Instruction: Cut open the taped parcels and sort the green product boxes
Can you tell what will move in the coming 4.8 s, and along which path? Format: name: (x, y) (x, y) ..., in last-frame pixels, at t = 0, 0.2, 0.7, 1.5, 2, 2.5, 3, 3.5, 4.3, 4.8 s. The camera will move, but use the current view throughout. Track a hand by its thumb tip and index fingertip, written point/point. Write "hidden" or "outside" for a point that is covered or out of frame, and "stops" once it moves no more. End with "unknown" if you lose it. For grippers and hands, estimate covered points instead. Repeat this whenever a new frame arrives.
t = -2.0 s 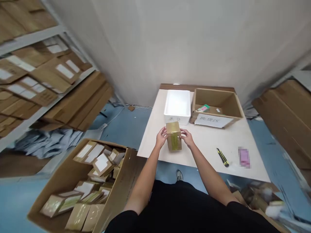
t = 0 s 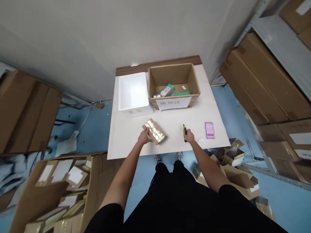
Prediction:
yellow and black utility knife: (185, 133) (165, 127) (153, 130) (152, 129) (153, 130) (161, 139) (172, 130) (167, 127) (170, 138) (169, 140)
left hand: (154, 142)/(149, 127) (156, 142)/(151, 128) (158, 141)/(152, 128) (156, 140)/(151, 128) (155, 142)/(150, 127) (154, 141)/(149, 127) (158, 142)/(150, 130) (159, 143)/(162, 136) stops
right hand: (183, 134)/(184, 131) (166, 131)/(165, 124) (154, 132)/(152, 124) (152, 132)/(151, 126) (155, 138)/(153, 127) (164, 146)/(161, 138) (166, 135)/(174, 126) (163, 134)/(167, 124) (168, 139)/(170, 134) (169, 142)/(170, 136)

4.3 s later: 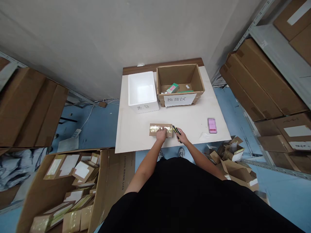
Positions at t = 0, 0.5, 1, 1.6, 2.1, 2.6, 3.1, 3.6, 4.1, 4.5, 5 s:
yellow and black utility knife: (176, 131) (176, 133) (175, 132) (175, 132) (176, 137) (173, 124) (171, 113) (178, 125) (180, 123) (178, 128) (177, 129)
left hand: (167, 137)/(167, 130) (167, 137)/(167, 130) (167, 137)/(167, 130) (167, 137)/(167, 129) (167, 137)/(167, 129) (164, 132)/(163, 125) (162, 135)/(161, 130) (165, 137)/(167, 125) (168, 133)/(163, 125) (167, 134)/(164, 129) (168, 133)/(169, 126)
right hand: (176, 132)/(176, 128) (176, 135)/(176, 130) (175, 134)/(175, 130) (175, 135)/(175, 130) (176, 140)/(176, 135) unknown

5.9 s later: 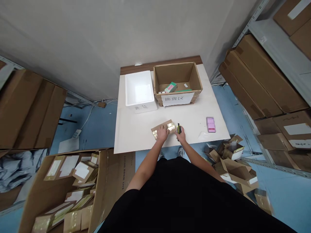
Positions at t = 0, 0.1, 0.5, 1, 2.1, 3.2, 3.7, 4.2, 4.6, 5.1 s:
small taped cardboard parcel: (163, 129) (166, 128) (164, 127) (151, 127) (149, 126) (154, 126) (155, 126) (163, 127) (161, 127) (160, 129)
yellow and black utility knife: (179, 129) (178, 128) (173, 119) (159, 124) (155, 123) (155, 124) (165, 132) (176, 123) (174, 120) (176, 128)
left hand: (168, 130)/(166, 126) (163, 129)/(161, 124) (161, 134)/(157, 128) (143, 130)/(146, 129) (151, 134)/(148, 120) (157, 134)/(150, 123) (157, 134)/(150, 123) (165, 134)/(157, 128) (165, 132)/(166, 127) (166, 137)/(165, 128)
right hand: (174, 131)/(179, 126) (171, 130)/(178, 125) (169, 121)/(172, 122) (156, 124)/(158, 124) (152, 126)/(155, 126) (154, 127)/(155, 123) (167, 138)/(166, 134) (171, 126)/(177, 120) (169, 124)/(175, 118) (176, 129)/(177, 130)

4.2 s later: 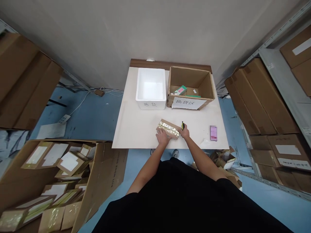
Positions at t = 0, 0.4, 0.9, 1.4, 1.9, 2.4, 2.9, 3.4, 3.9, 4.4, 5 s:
yellow and black utility knife: (183, 126) (180, 123) (182, 131) (183, 132) (184, 134) (182, 136) (181, 135) (181, 134) (191, 135) (181, 125) (184, 136)
left hand: (171, 135)/(163, 128) (171, 134)/(172, 129) (171, 138)/(171, 129) (171, 139)/(171, 128) (170, 139)/(171, 129) (171, 132)/(170, 122) (172, 128)/(171, 122) (172, 129)/(171, 122) (172, 127)/(170, 123) (168, 129)/(166, 124) (169, 141)/(176, 134)
right hand: (178, 129)/(183, 123) (176, 127)/(181, 121) (183, 132)/(183, 133) (182, 133)/(185, 136) (183, 134)/(186, 139) (183, 136)/(181, 135) (182, 137)/(182, 134) (181, 136)/(182, 133) (190, 136)/(192, 135) (176, 125)/(181, 125) (178, 137)/(183, 137)

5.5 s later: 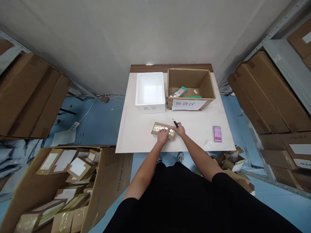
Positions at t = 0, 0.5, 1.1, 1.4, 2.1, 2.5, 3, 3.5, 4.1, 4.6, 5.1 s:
yellow and black utility knife: (176, 124) (179, 134) (180, 138) (179, 140) (179, 137) (180, 137) (178, 138) (178, 137) (177, 135) (182, 138) (194, 131)
left hand: (169, 138)/(170, 130) (168, 140)/(170, 132) (167, 141)/(169, 132) (168, 140)/(169, 131) (170, 134)/(169, 125) (169, 132)/(168, 125) (169, 132)/(168, 125) (169, 132)/(167, 126) (169, 129)/(167, 125) (168, 132)/(166, 126) (168, 133)/(165, 127)
right hand: (172, 127)/(176, 125) (177, 136)/(182, 138) (177, 138)/(182, 143) (177, 140)/(182, 145) (179, 138)/(180, 143) (178, 137)/(180, 141) (177, 138)/(180, 142) (173, 135)/(177, 137) (173, 134)/(176, 136) (182, 135)/(183, 138) (187, 131)/(188, 130)

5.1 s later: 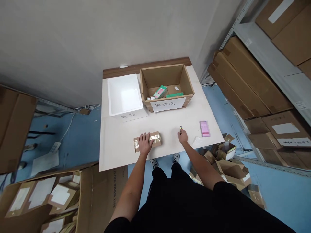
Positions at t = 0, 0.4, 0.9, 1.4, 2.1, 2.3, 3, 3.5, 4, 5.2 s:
small taped cardboard parcel: (148, 141) (145, 139) (138, 141) (142, 140) (142, 140) (143, 141) (134, 141) (132, 139) (129, 141) (122, 144)
green and pink product box: hidden hidden (128, 146) (128, 146) (128, 146) (128, 146) (124, 142) (116, 144) (103, 149) (151, 137)
left hand: (153, 139)/(149, 133) (147, 138)/(143, 134) (131, 142)/(128, 137) (142, 147)/(144, 149) (143, 154)/(144, 153) (142, 155)/(144, 155) (137, 157)/(139, 153) (137, 155)/(138, 150) (132, 154)/(134, 151) (157, 136)/(151, 128)
right hand: (173, 133)/(175, 131) (152, 136)/(157, 132) (141, 138)/(147, 127) (153, 139)/(158, 134) (143, 137)/(139, 130) (142, 135)/(138, 126) (137, 148)/(136, 137) (133, 146)/(131, 134) (130, 142)/(129, 127) (158, 136)/(156, 127)

